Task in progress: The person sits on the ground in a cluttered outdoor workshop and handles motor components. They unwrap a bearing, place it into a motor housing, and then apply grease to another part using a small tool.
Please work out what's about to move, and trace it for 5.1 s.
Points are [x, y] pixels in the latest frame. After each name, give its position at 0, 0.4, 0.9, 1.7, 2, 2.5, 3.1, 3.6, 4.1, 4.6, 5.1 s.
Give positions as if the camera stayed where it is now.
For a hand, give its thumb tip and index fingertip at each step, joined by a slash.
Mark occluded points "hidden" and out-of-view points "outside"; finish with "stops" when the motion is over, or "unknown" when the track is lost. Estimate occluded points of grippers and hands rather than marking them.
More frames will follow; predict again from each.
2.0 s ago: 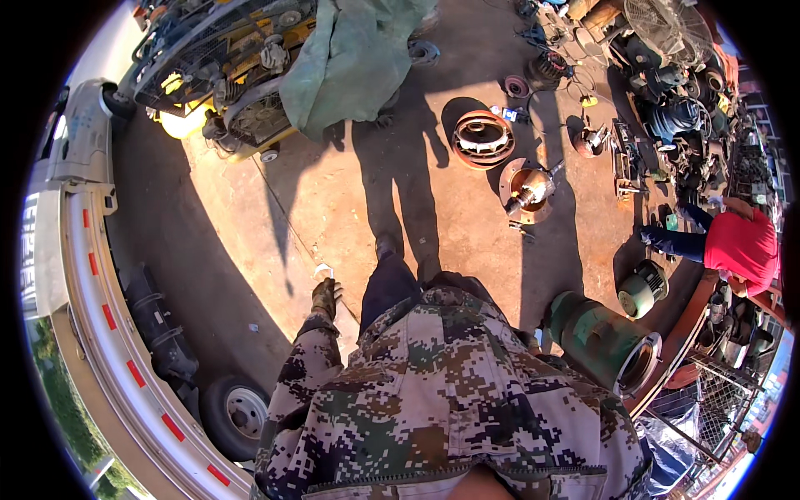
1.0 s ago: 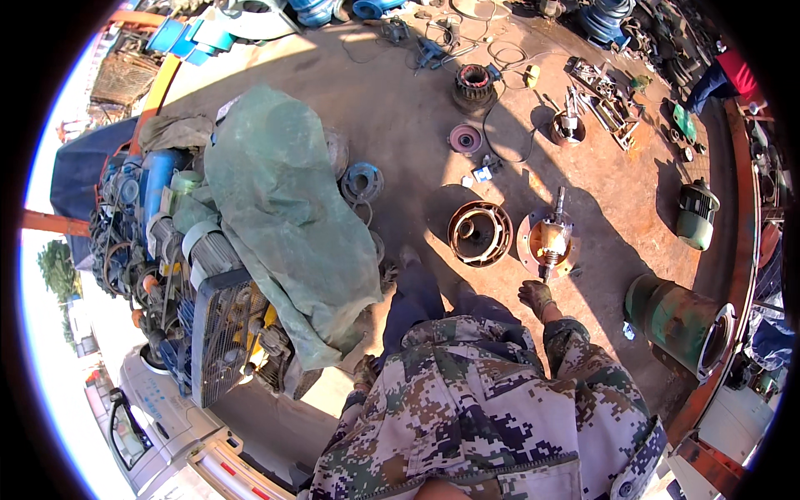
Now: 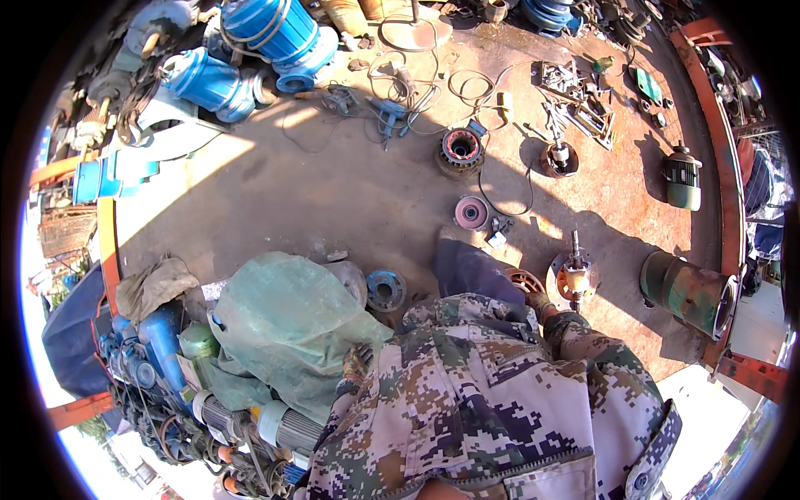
left hand: [360, 337]/[368, 336] [338, 280]/[345, 283] [313, 156]/[317, 159] [304, 142]/[306, 148] [314, 136]/[318, 143] unknown
right hand: [527, 302]/[524, 298] [529, 242]/[527, 238] [460, 320]/[464, 322] [396, 297]/[407, 289] [391, 303]/[408, 287] [402, 278]/[408, 272] [402, 284]/[408, 274] [406, 291]/[409, 286] [359, 320]/[360, 316] [348, 314]/[350, 318] [355, 308]/[358, 315]

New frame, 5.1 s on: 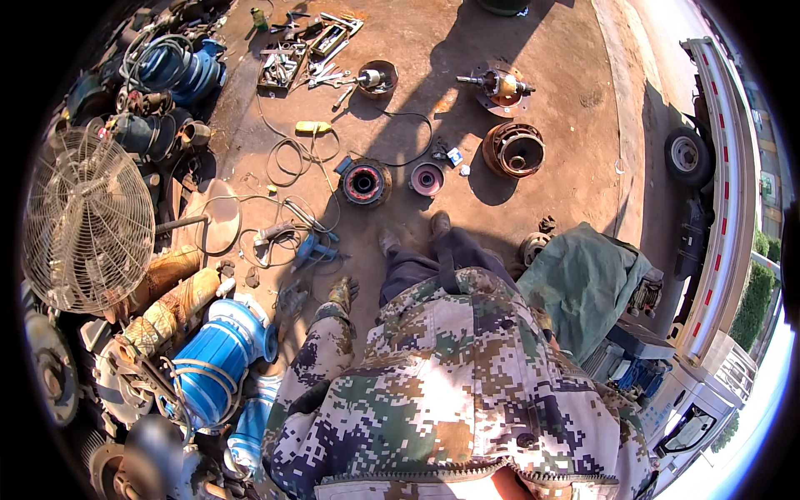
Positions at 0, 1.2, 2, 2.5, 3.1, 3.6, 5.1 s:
blue and white bearing box: [454, 156] [454, 156] [460, 154] [469, 165] [483, 157] [507, 119] [533, 123]
right hand: [516, 314]/[521, 311] [480, 204]/[489, 201] [458, 164]/[464, 158] [476, 169]/[463, 171] [493, 174]/[478, 143] [520, 132]/[514, 109] [543, 137]/[519, 134]

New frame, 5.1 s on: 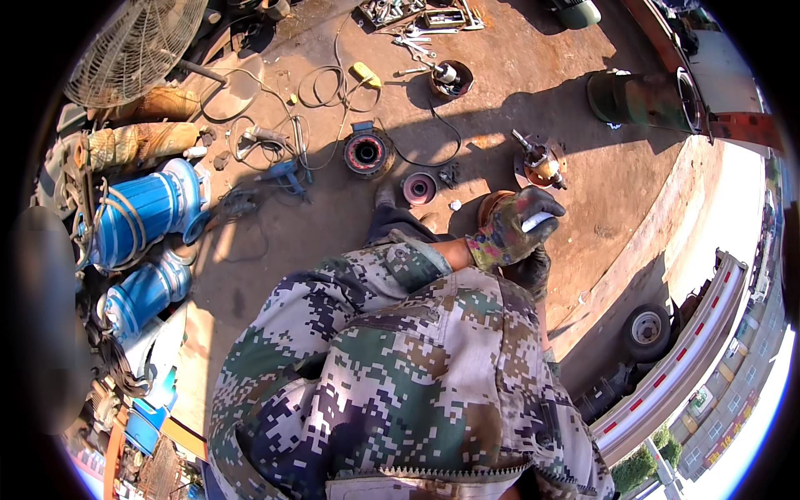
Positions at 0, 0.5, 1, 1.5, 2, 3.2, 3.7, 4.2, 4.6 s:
blue and white bearing box: [536, 221] [501, 232] [494, 260] [465, 266] [420, 239] [422, 122] [417, 110] stops
large bearing in clear plastic bag: hidden hidden hidden hidden hidden [447, 186] [421, 189] [430, 177] [435, 176]
left hand: [553, 226]/[559, 212] [506, 211]/[510, 210] [513, 276]/[524, 238] [486, 274]/[489, 234] [437, 242]/[443, 210] [431, 150]/[438, 137] [408, 185]/[407, 181] [427, 177]/[425, 174] [433, 176]/[429, 174]
right hand: [535, 236]/[517, 217] [519, 239]/[524, 225] [515, 249]/[502, 235] [489, 247]/[474, 230] [433, 234]/[428, 230] [449, 191]/[449, 188] [425, 193]/[428, 190] [432, 182]/[435, 176] [441, 182]/[441, 175]

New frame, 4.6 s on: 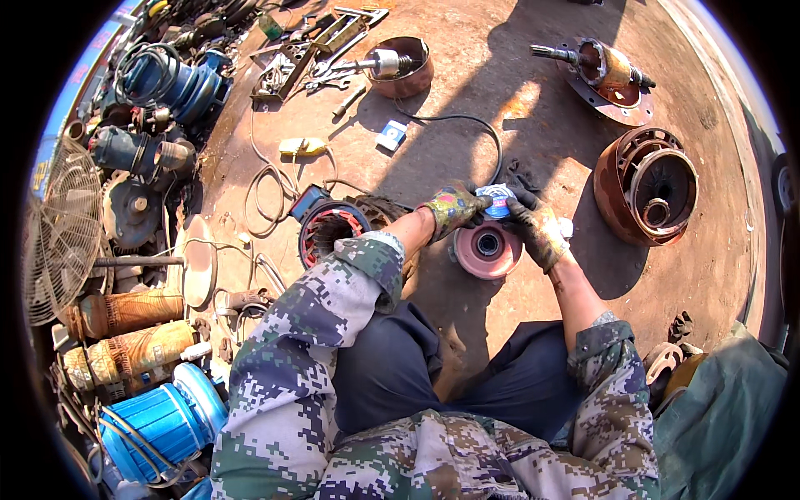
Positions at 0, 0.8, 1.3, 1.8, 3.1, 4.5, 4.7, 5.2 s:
large bearing in clear plastic bag: [495, 201] [517, 190] [518, 188] [525, 186] [552, 188] [540, 196] [540, 191] [545, 185]
left hand: [491, 203]/[484, 207] [532, 193]/[544, 198] [537, 190]/[539, 200] [541, 190]/[531, 190] [551, 187]/[539, 186] [532, 192]/[531, 185] [527, 188]/[530, 178] [522, 195]/[527, 162]
right hand: [511, 201]/[502, 193] [519, 215]/[519, 189] [521, 213]/[521, 194] [527, 210]/[524, 191] [563, 204]/[558, 184] [558, 197]/[553, 189] [564, 194]/[557, 186] [566, 194]/[560, 178]

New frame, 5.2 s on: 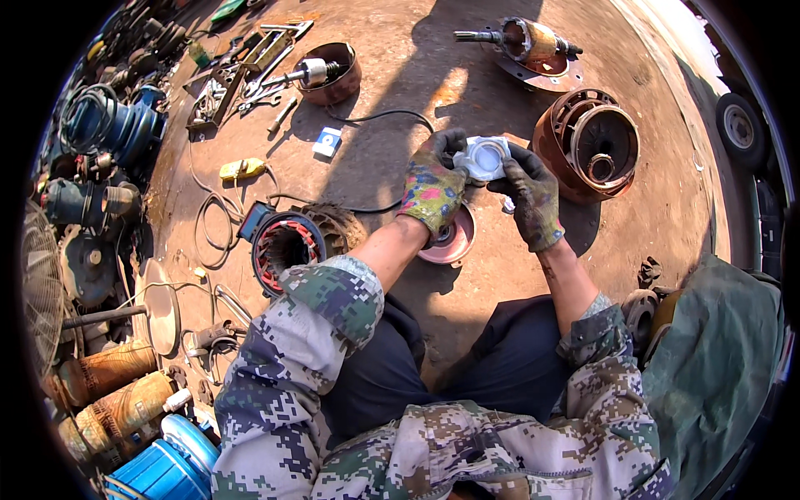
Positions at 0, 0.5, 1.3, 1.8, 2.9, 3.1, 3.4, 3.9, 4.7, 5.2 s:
large bearing in clear plastic bag: [485, 157] [500, 157] [500, 166] [501, 165] [489, 164] [491, 159] [504, 155] [475, 163] [422, 163] [375, 152]
left hand: [463, 170]/[464, 138] [466, 179]/[475, 174] [487, 167]/[465, 161] [467, 165]/[468, 154] [476, 162]/[474, 156] [445, 145]/[443, 132] [480, 139]/[488, 153] [486, 174]/[486, 141] [405, 170]/[413, 160] [369, 161]/[365, 159]
right hand: [508, 161]/[499, 148] [520, 159]/[512, 144] [518, 162]/[510, 150] [523, 161]/[508, 146] [515, 175]/[509, 148] [514, 171]/[512, 144] [507, 179]/[522, 140] [487, 189]/[512, 138] [493, 289]/[483, 275] [504, 206]/[511, 192]

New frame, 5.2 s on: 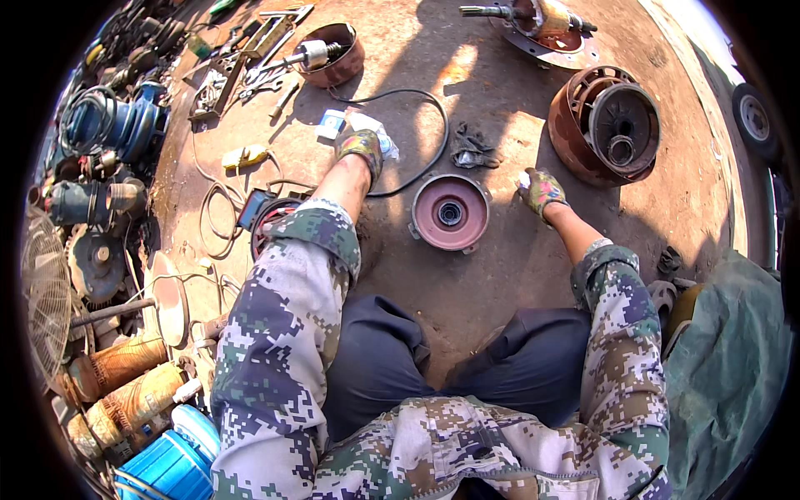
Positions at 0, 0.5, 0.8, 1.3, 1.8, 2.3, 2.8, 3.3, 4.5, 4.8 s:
large bearing in clear plastic bag: [374, 135] [330, 118] [326, 121] [325, 130] stops
small bearing in crumpled plastic wrapper: [524, 180] [515, 177] [509, 175] [479, 185] [459, 248] [453, 242] [461, 261] [446, 263] [454, 271] [457, 280]
left hand: [369, 144]/[365, 142] [336, 131]/[328, 131] [339, 126]/[328, 126] [472, 187]/[470, 174] [451, 235]/[457, 226] [463, 248]/[462, 226] [457, 255]/[463, 255] [436, 233]/[474, 245] [457, 282]/[460, 247] [461, 287]/[463, 249]
right hand: [515, 188]/[522, 174] [522, 190]/[532, 184] [521, 181]/[510, 174] [488, 192]/[479, 171] [473, 237]/[471, 236] [467, 240]/[468, 235] [478, 259]/[476, 254] [465, 261]/[475, 255] [471, 270]/[470, 258] [469, 270]/[468, 273]

